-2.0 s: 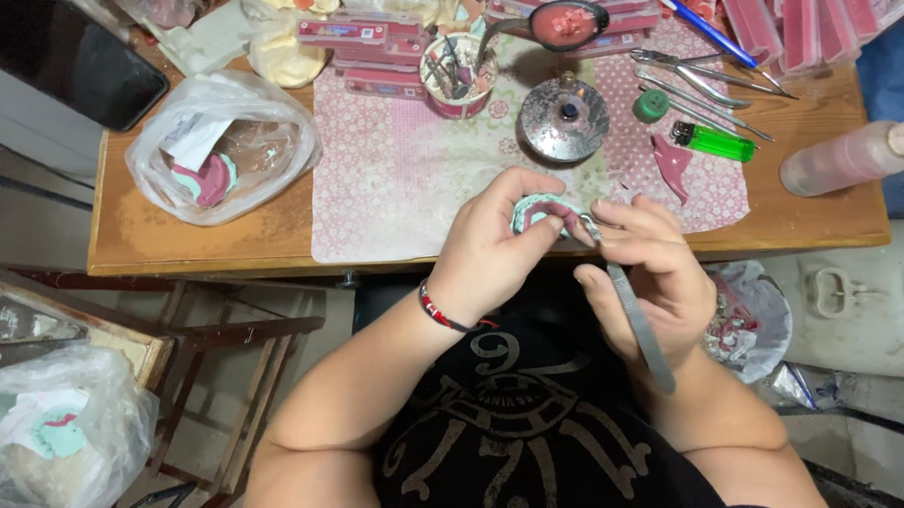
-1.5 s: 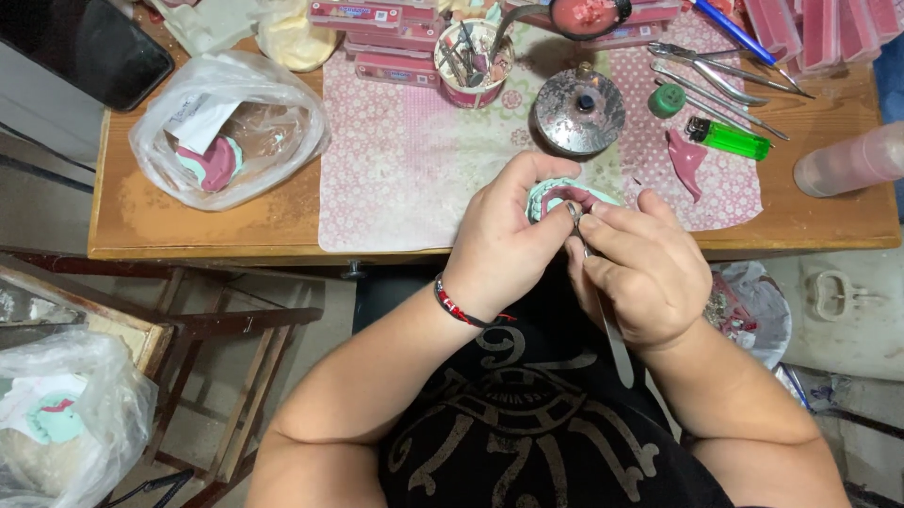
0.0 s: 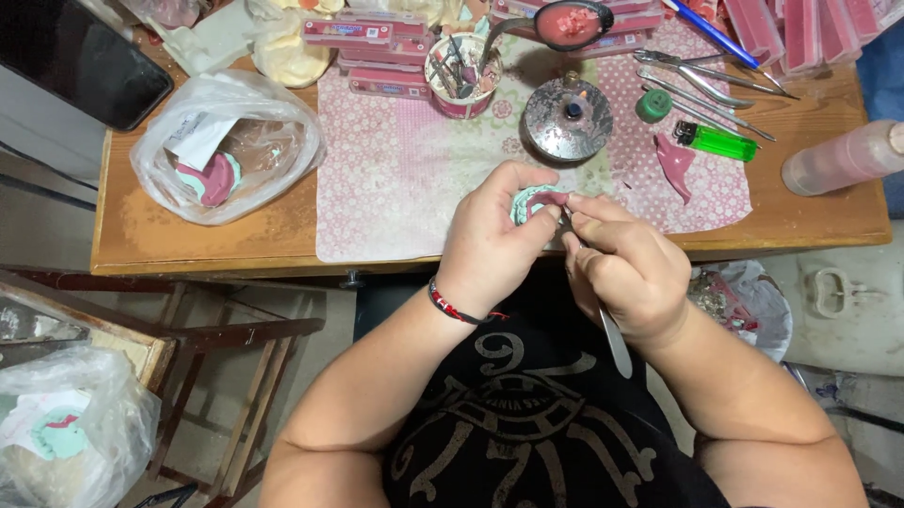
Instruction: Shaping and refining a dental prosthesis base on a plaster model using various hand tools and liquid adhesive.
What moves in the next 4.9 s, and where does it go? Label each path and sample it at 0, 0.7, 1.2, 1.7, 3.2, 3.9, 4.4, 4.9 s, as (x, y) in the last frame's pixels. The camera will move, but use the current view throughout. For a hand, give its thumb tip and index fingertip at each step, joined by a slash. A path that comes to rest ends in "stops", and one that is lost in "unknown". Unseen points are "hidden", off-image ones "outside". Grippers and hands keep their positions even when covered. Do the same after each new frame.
mint-green dental model with pink base: (540, 202) (551, 206) (551, 203) (552, 199) (545, 204) (535, 212) (536, 212) (536, 221)
steel scalpel: (599, 305) (617, 307) (601, 302) (594, 300) (589, 300) (600, 307) (599, 313) (611, 325)
left hand: (550, 211)/(552, 179) (550, 219)/(552, 182) (546, 213)/(551, 174) (543, 209)/(548, 172) (539, 214)/(548, 177) (541, 225)/(554, 192) (542, 224)/(557, 191) (542, 233)/(554, 205)
right hand: (568, 230)/(574, 260) (566, 253)/(586, 271) (555, 240)/(580, 266) (550, 235)/(574, 260) (547, 227)/(569, 259) (548, 245)/(568, 268) (548, 243)/(564, 266) (556, 244)/(565, 266)

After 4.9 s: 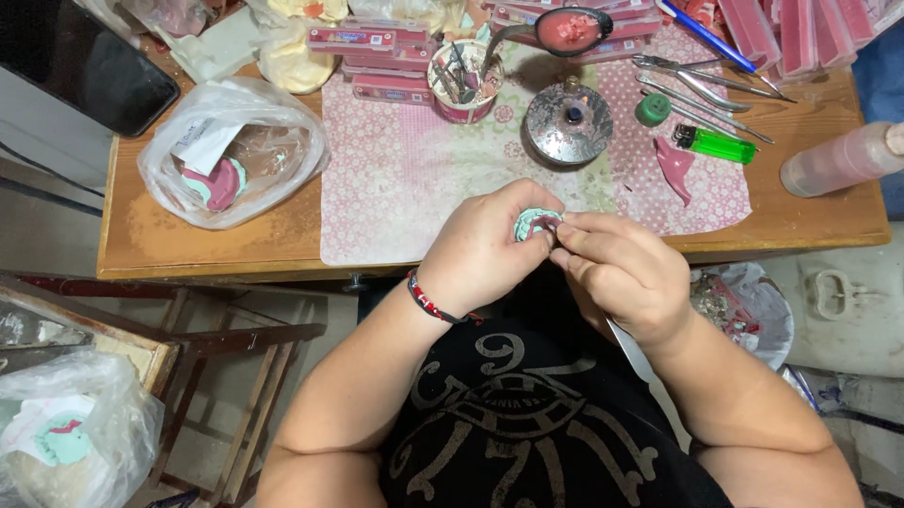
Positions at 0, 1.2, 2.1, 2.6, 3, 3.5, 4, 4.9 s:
mint-green dental model with pink base: (537, 223) (537, 229) (539, 227) (545, 235) (536, 221) (534, 224) (549, 251) (541, 225)
steel scalpel: (613, 325) (608, 331) (604, 329) (684, 292) (604, 283) (588, 282) (651, 251) (591, 284)
left hand: (543, 234)/(555, 207) (542, 242)/(557, 214) (540, 240)/(555, 213) (546, 239)/(553, 213) (549, 232)/(553, 197) (540, 234)/(541, 205) (547, 251)/(551, 226) (541, 235)/(540, 209)
right hand: (557, 246)/(566, 267) (552, 258)/(568, 279) (550, 255)/(560, 275) (628, 253)/(627, 255) (557, 232)/(602, 266) (552, 225)/(591, 256) (561, 239)/(609, 216) (552, 233)/(593, 269)

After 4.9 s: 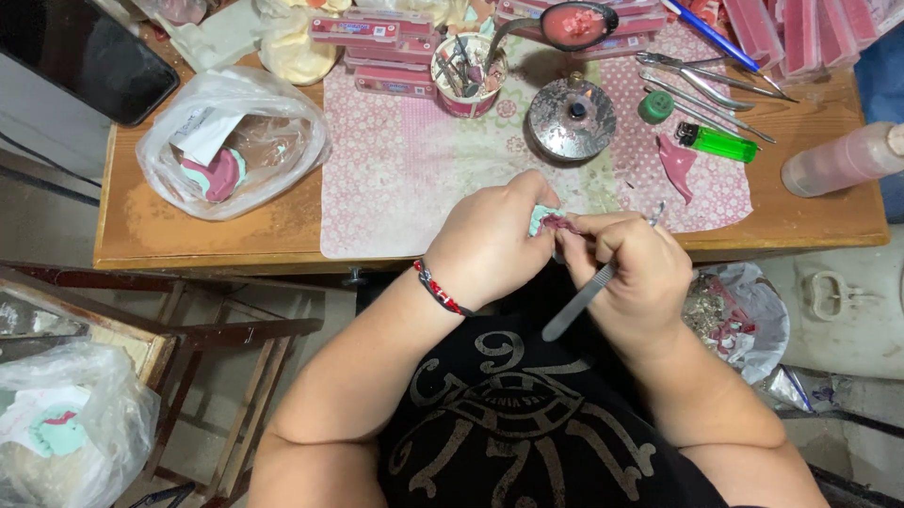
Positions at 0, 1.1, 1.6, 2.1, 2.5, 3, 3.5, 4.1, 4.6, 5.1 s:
mint-green dental model with pink base: (547, 222) (546, 240) (557, 218) (541, 211) (541, 203) (541, 188) (542, 190) (535, 209) (552, 225) (533, 195)
steel scalpel: (597, 281) (621, 273) (647, 268) (758, 291) (838, 205) (628, 292) (615, 297) (788, 238) (866, 231) (649, 277)
translucent plastic bottle with nozzle: (843, 159) (843, 159) (843, 159) (843, 159) (853, 157) (604, 228) (589, 227) (793, 171) (830, 151) (830, 151)
left hand: (547, 231)/(545, 206) (546, 249)/(548, 211) (570, 216)/(570, 170) (566, 205)/(572, 180) (568, 202)/(575, 173) (490, 143)/(544, 143) (496, 150)/(546, 142) (558, 207)/(559, 172) (569, 221)/(578, 187) (549, 180)/(551, 153)
right hand: (558, 230)/(599, 266) (559, 255)/(607, 242) (564, 222)/(617, 230) (761, 205)/(789, 247) (809, 164)/(879, 195) (577, 256)/(648, 262) (564, 252)/(631, 266) (750, 189)/(821, 210) (862, 180)/(902, 210) (603, 226)/(616, 211)

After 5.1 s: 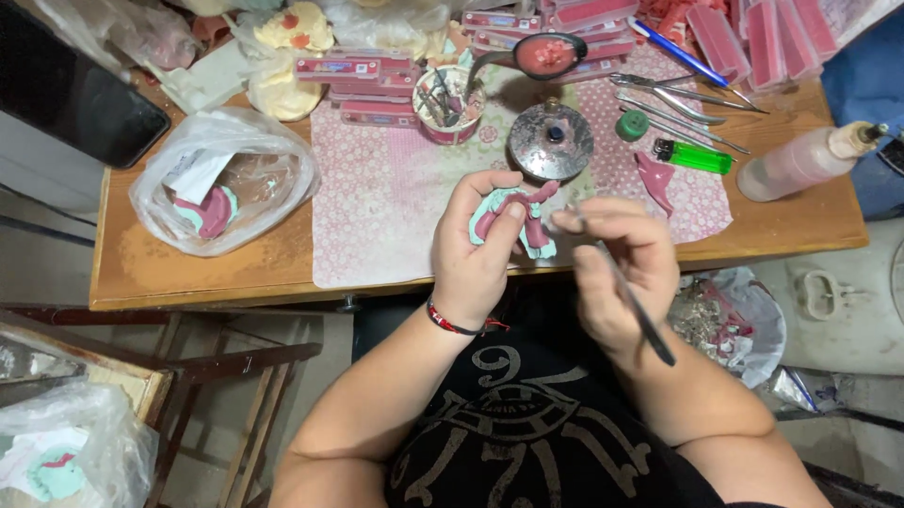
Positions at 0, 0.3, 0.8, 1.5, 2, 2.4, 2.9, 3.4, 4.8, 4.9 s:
mint-green dental model with pink base: (513, 219) (487, 208) (480, 206) (482, 208) (480, 208) (480, 209) (486, 212) (488, 216) (495, 229) (494, 228)
steel scalpel: (627, 294) (565, 286) (549, 280) (554, 279) (565, 269) (557, 273) (563, 272) (575, 270) (587, 276) (587, 275)
left hand: (527, 204)/(528, 178) (493, 196)/(489, 174) (488, 194)/(486, 173) (488, 197)/(485, 176) (491, 201)/(490, 180) (490, 202)/(488, 177) (500, 206)/(500, 183) (507, 208)/(508, 180) (513, 222)/(521, 193) (514, 223)/(523, 193)
right hand: (580, 246)/(592, 231) (513, 241)/(526, 241) (500, 218)/(515, 239) (505, 221)/(516, 239) (505, 220)/(524, 236) (501, 220)/(518, 238) (509, 218)/(522, 237) (511, 219)/(526, 235) (516, 227)/(533, 246) (516, 229)/(533, 246)

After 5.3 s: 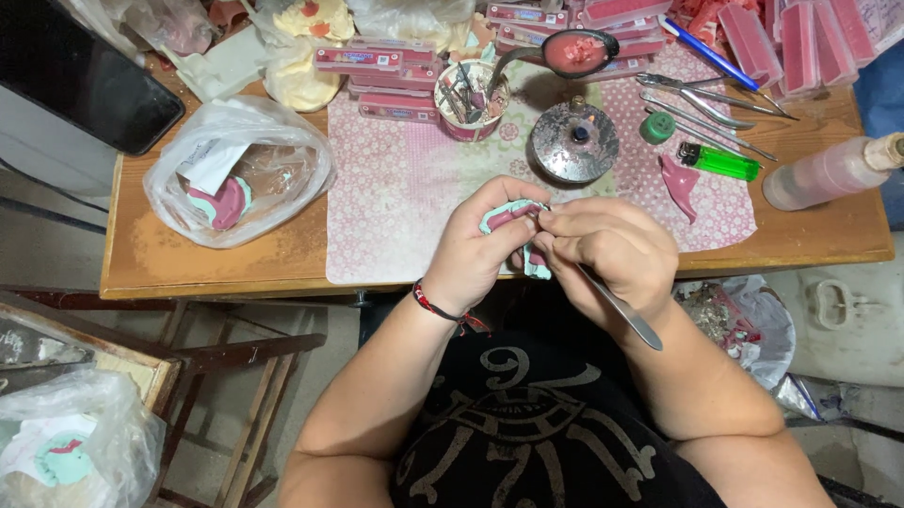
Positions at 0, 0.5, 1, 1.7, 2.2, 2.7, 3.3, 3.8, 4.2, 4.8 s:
steel scalpel: (603, 288) (623, 289) (613, 295) (604, 295) (624, 295) (600, 308) (574, 321) (572, 319) (574, 322) (604, 320)
left hand: (533, 226)/(544, 199) (544, 234)/(555, 209) (539, 237)/(554, 211) (535, 234)/(550, 210) (540, 240)/(554, 217) (544, 233)/(554, 209) (533, 226)/(551, 197) (530, 224)/(550, 195) (528, 225)/(551, 197) (533, 237)/(554, 214)
right hand: (540, 232)/(556, 253) (549, 239)/(564, 258) (544, 246)/(559, 264) (539, 239)/(555, 260) (547, 246)/(561, 267) (540, 261)/(557, 275) (522, 257)/(536, 276) (522, 253)/(534, 273) (528, 252)/(538, 276) (542, 259)/(549, 276)

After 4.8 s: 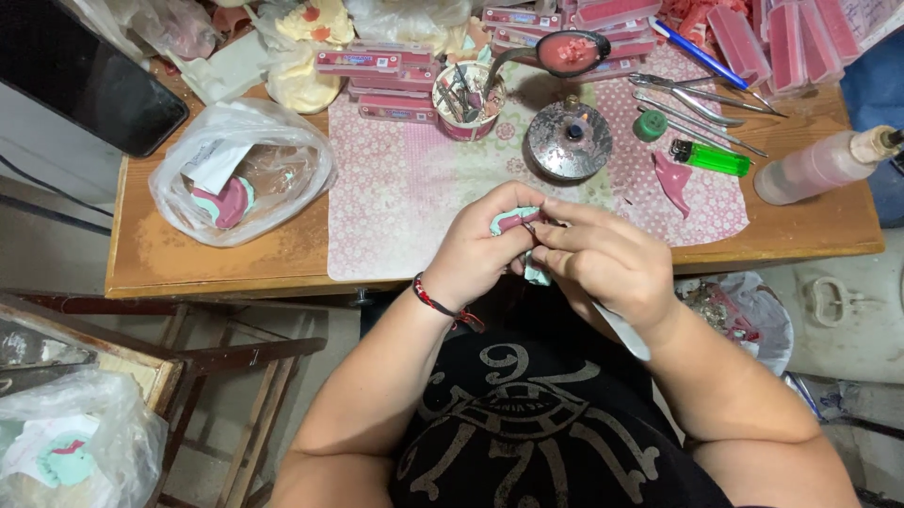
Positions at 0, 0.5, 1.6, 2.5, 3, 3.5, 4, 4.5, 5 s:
mint-green dental model with pink base: (520, 231) (520, 245) (521, 231) (522, 234) (489, 209) (465, 204) (443, 196) stops
steel scalpel: (599, 308) (618, 302) (573, 273) (836, 341) (748, 274) (604, 185) (631, 207) stops
curved piece of pink wax sheet: (670, 179) (670, 179) (670, 179) (670, 179) (670, 179) (670, 179) (670, 179) (683, 192) (646, 172)
left hand: (530, 231)/(549, 208) (537, 243)/(552, 226) (534, 229)/(549, 206) (541, 228)/(543, 208) (505, 215)/(498, 174) (464, 211)/(466, 172) (443, 209)/(437, 161) (431, 241)/(401, 174) (452, 230)/(437, 198)
right hand: (538, 249)/(545, 266) (542, 255)/(550, 268) (537, 222)/(548, 243) (855, 311)/(880, 319) (766, 292)/(797, 255) (613, 202)/(621, 217) (677, 209)/(685, 205) (693, 221)/(710, 216) (664, 199)/(665, 189)

